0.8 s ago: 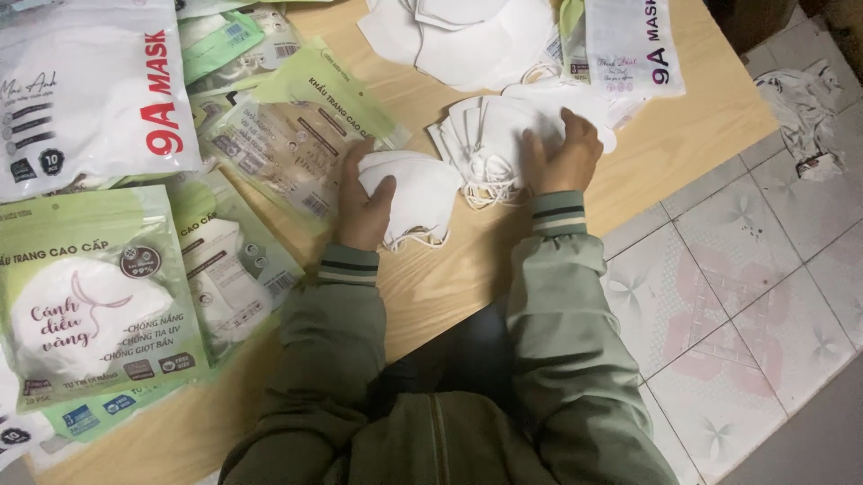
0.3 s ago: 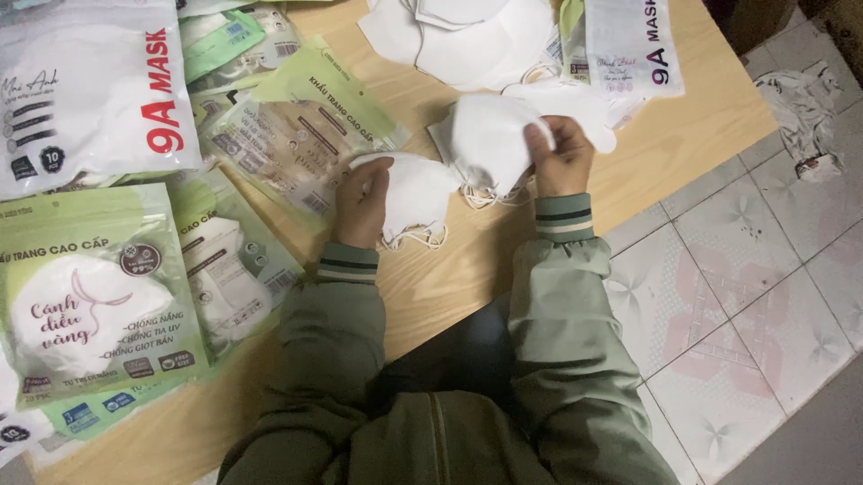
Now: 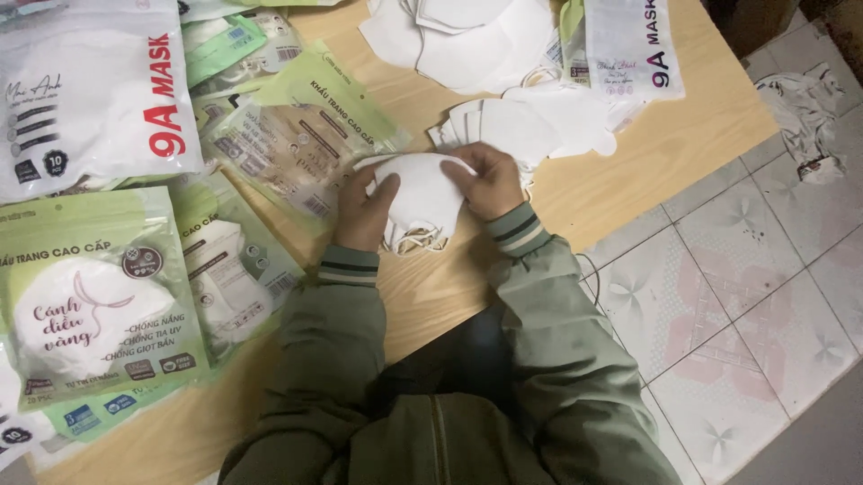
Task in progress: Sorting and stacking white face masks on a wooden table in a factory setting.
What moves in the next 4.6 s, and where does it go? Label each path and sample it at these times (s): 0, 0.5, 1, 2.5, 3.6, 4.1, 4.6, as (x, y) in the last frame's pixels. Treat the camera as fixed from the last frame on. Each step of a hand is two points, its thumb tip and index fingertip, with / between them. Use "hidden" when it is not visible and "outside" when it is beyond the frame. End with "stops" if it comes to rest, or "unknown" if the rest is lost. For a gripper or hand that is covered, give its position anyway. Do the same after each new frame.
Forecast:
stack of white face masks: (414, 205) (416, 199) (417, 199) (406, 203) (440, 218) (408, 196) (414, 184)
white folded face mask: (515, 128) (514, 128) (510, 132) (447, 169) hidden hidden hidden
white folded face mask: hidden hidden hidden hidden (459, 139) (417, 159) (420, 156)
left hand: (389, 175)/(386, 162) (388, 181)/(397, 165) (387, 181)/(397, 166) (379, 169)/(388, 175) (424, 189)/(419, 184) (369, 156)/(379, 155) (379, 170)/(374, 148)
right hand: (447, 157)/(454, 152) (525, 137)/(561, 118) (524, 138)/(540, 132) (489, 147)/(499, 140) (466, 147)/(475, 135) (466, 151)/(457, 157) (514, 139)/(553, 116)

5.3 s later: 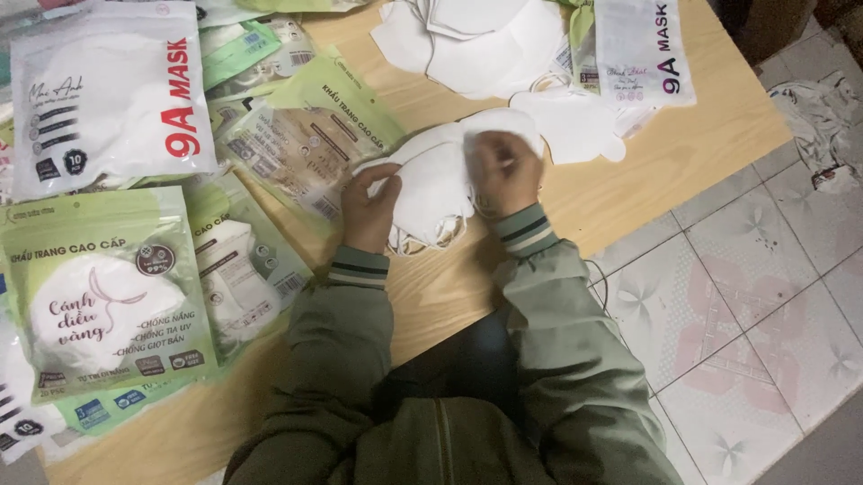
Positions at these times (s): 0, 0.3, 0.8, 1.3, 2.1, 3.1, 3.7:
stack of white face masks: (425, 195) (418, 188) (417, 184) (411, 182) (411, 176) (419, 182) (417, 182)
white folded face mask: (502, 127) (491, 142) (494, 124) hidden hidden hidden hidden
left hand: (396, 174)/(395, 164) (389, 178)/(389, 163) (384, 169)/(384, 160) (388, 173)/(361, 147) (383, 194)/(398, 148) (434, 201)/(414, 151) (427, 169)/(412, 164)
right hand: (479, 146)/(481, 136) (510, 156)/(533, 135) (519, 134)/(526, 137) (458, 164)/(466, 119) (406, 195)/(421, 162) (407, 210)/(411, 189) (437, 201)/(440, 180)

